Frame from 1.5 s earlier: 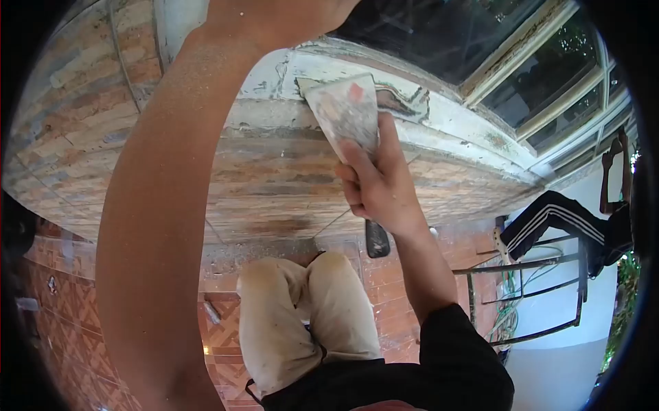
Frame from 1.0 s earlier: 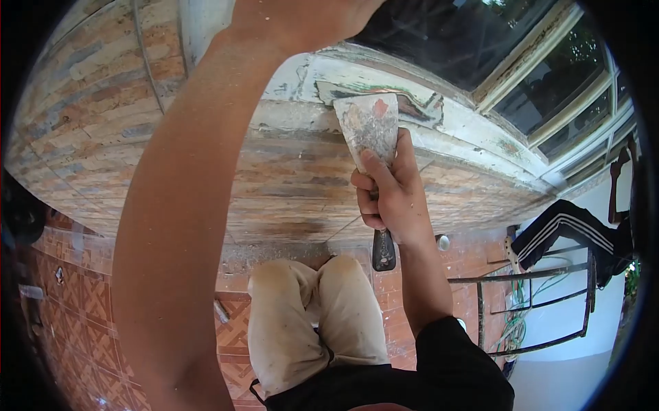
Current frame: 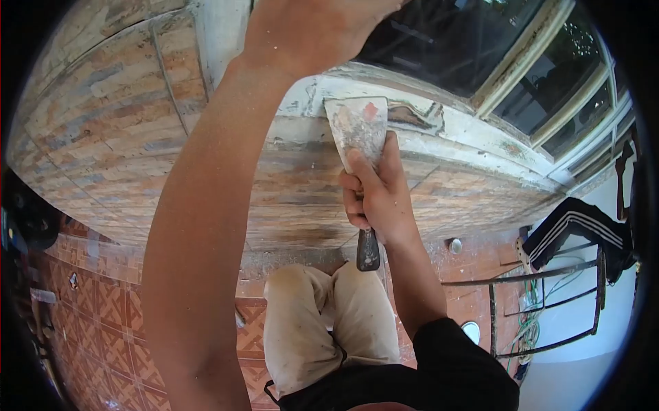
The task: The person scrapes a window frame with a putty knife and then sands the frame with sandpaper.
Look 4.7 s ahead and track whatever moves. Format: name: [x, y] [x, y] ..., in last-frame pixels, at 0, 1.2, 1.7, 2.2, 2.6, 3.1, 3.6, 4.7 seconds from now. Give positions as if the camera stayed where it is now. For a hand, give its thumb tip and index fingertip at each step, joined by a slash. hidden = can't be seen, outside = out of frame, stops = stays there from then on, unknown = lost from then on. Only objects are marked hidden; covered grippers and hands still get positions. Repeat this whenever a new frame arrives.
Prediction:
metal putty knife with black handle: [361, 140] [355, 145] [374, 151] [376, 145] [380, 149] [376, 148] [367, 148] [365, 135]
reddish-brown folded sandpaper: hidden [387, 11] [378, 22] [371, 29] hidden hidden hidden hidden
left hand: [394, 0]/outside [384, 0]/outside [383, 1]/outside outside outside outside outside outside
right hand: [353, 151]/[362, 141] [349, 155]/[350, 141] [365, 159]/[368, 140] [369, 150]/[371, 134] [373, 152]/[375, 134] [371, 153]/[375, 133] [358, 150]/[362, 135] [360, 141]/[360, 115]

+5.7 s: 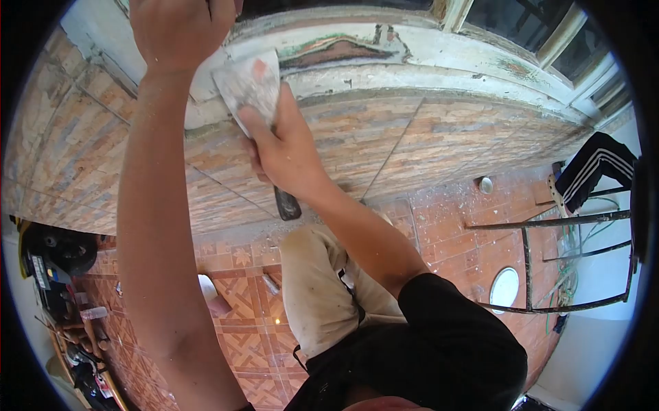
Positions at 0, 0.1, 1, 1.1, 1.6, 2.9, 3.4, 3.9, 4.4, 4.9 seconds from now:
metal putty knife with black handle: [257, 99] [288, 105] [298, 98] [301, 103] [297, 99] [292, 97] [287, 99] [288, 98] [294, 100] [296, 101]
reddish-brown folded sandpaper: hidden outside [239, 2] [238, 3] outside outside outside outside outside outside
right hand: [252, 108]/[259, 88] [272, 114]/[277, 96] [282, 104]/[293, 90] [285, 106]/[295, 91] [280, 103]/[291, 84] [277, 103]/[287, 88] [269, 103]/[280, 95] [269, 102]/[281, 92] [278, 107]/[290, 83] [280, 102]/[289, 88]

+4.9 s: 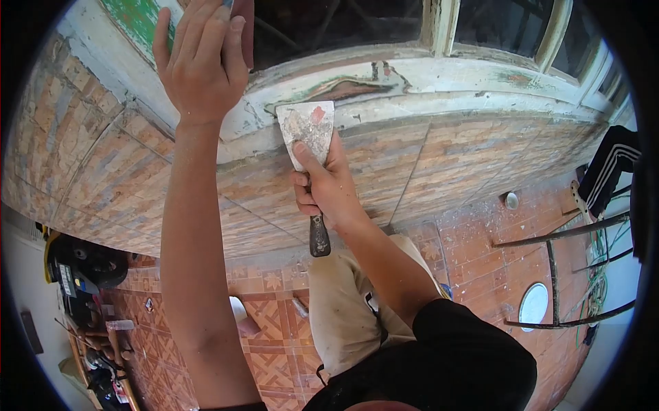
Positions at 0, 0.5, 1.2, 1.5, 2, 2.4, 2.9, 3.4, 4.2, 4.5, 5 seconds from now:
metal putty knife with black handle: [310, 140] [315, 141] [317, 141] [308, 136] [314, 135] [408, 226] [511, 248] [494, 257] [482, 255] [487, 269] [475, 246]
reddish-brown folded sandpaper: [244, 18] [245, 22] [246, 26] [247, 26] [247, 35] [245, 11] [246, 85] [398, 161] [237, 201] [379, 198] [288, 277]
left hand: [233, 15]/[232, 4] [227, 20]/[224, 5] [227, 21]/[224, 8] [224, 21]/outside [226, 21]/[226, 9] [251, 21]/[240, 4] [247, 118]/[252, 105] [381, 187]/[402, 163] [263, 217]/[244, 184] [382, 223]/[396, 200] [272, 293]/[264, 263]
right hand: [295, 142]/[303, 128] [301, 139]/[309, 125] [304, 140]/[311, 128] [294, 138]/[301, 126] [298, 137]/[305, 125] [402, 236]/[402, 228] [504, 244]/[508, 243] [487, 255]/[489, 254] [474, 257]/[477, 261] [481, 266]/[482, 273] [466, 249]/[469, 250]

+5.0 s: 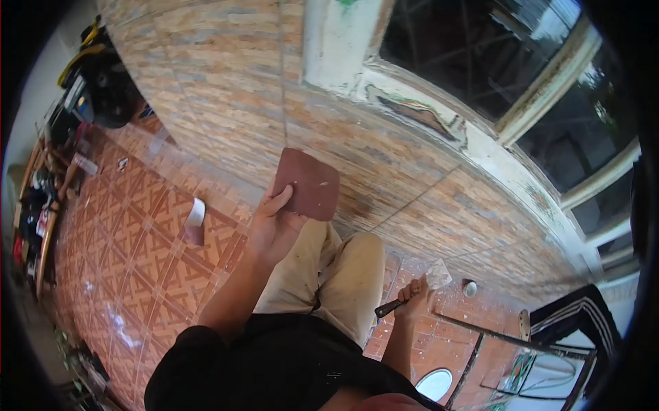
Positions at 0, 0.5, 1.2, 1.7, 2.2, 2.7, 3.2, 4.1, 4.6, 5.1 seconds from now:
metal putty knife with black handle: [432, 281] [415, 291] [446, 180] [442, 155] [442, 150] [443, 149] [444, 152] [454, 141] [449, 155] [451, 148]
reddish-brown folded sandpaper: [307, 185] [341, 241] [415, 40] [414, 33] [408, 29] [403, 26] stops
left hand: [288, 187]/[296, 164] [324, 260]/[349, 245] [396, 46]/[422, 25] [396, 43]/[423, 21] [390, 40]/[413, 25] [389, 37]/[402, 20] [387, 38]/[401, 22] [390, 36]/[400, 18] stops
right hand: [425, 277]/[426, 280] [411, 292]/[406, 291] [433, 189]/[451, 172] [429, 158]/[444, 147] [433, 155]/[444, 143] [434, 152]/[445, 140] [433, 158]/[446, 146] [443, 145]/[457, 133] [440, 161]/[455, 149] [440, 154]/[457, 141]

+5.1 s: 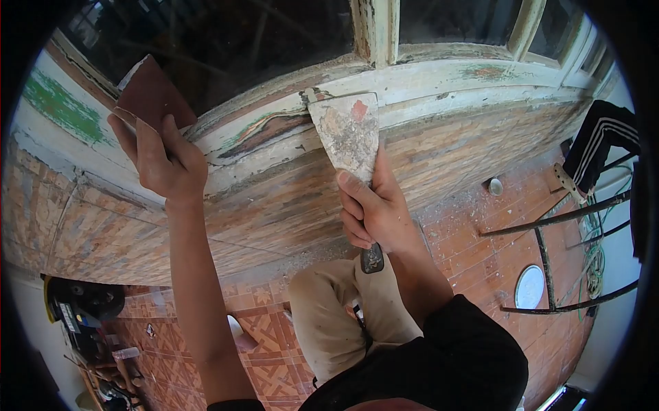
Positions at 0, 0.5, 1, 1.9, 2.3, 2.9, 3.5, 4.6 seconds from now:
metal putty knife with black handle: [351, 147] [346, 145] [346, 146] [341, 137] [343, 142] [341, 144] [343, 144] [346, 147]
right hand: [341, 174]/[352, 126] [335, 171]/[345, 125] [336, 174]/[346, 126] [331, 164]/[339, 119] stops

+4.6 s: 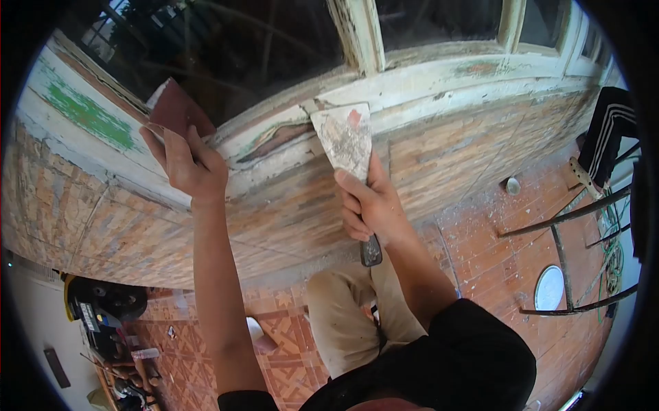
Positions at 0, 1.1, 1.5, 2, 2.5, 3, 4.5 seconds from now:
metal putty knife with black handle: [348, 149] [348, 150] [342, 145] [353, 199] [521, 235] [456, 281] [408, 304]
reddish-brown folded sandpaper: [177, 113] [178, 113] [181, 112] [185, 109] [165, 119] [243, 279] [294, 340]
left hand: [190, 125]/[165, 116] [186, 129]/[169, 111] [192, 125]/[171, 111] [195, 133]/[183, 116] [167, 155]/[157, 123] [244, 293]/[241, 281] [280, 340]/[285, 334]
right hand: [334, 170]/[342, 128] [337, 173]/[343, 129] [333, 173]/[340, 132] [348, 221]/[349, 196] [505, 243]/[516, 237] [459, 291]/[462, 283] [430, 326]/[414, 305]

